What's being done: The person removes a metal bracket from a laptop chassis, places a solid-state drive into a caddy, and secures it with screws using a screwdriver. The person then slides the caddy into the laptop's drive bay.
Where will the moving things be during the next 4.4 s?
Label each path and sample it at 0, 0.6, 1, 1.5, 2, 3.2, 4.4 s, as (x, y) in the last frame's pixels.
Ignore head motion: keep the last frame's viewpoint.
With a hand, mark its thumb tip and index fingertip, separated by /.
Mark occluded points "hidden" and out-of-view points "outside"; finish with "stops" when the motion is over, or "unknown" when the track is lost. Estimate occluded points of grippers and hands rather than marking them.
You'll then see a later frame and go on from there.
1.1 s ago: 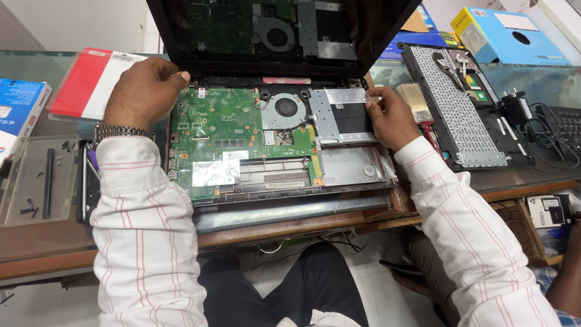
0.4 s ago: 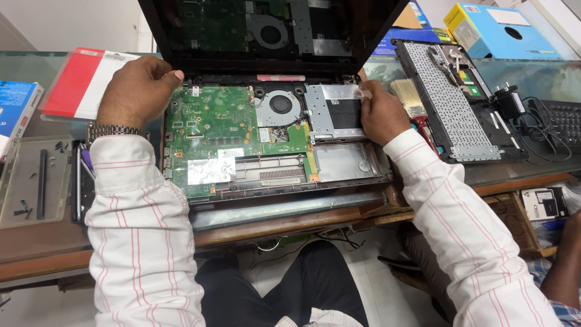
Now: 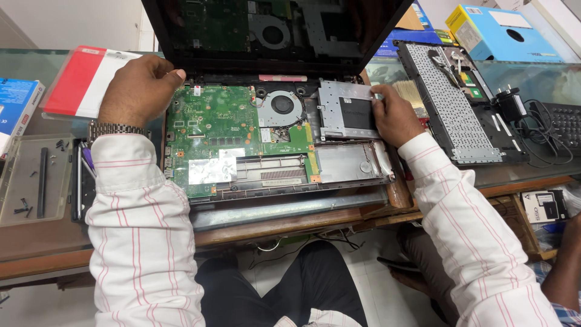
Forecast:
right hand: (371, 99)/(372, 89) (366, 104)/(354, 86) (371, 102)/(354, 87) (367, 105)/(352, 85) (375, 102)/(361, 84) (381, 107)/(362, 90) (329, 122)/(347, 87)

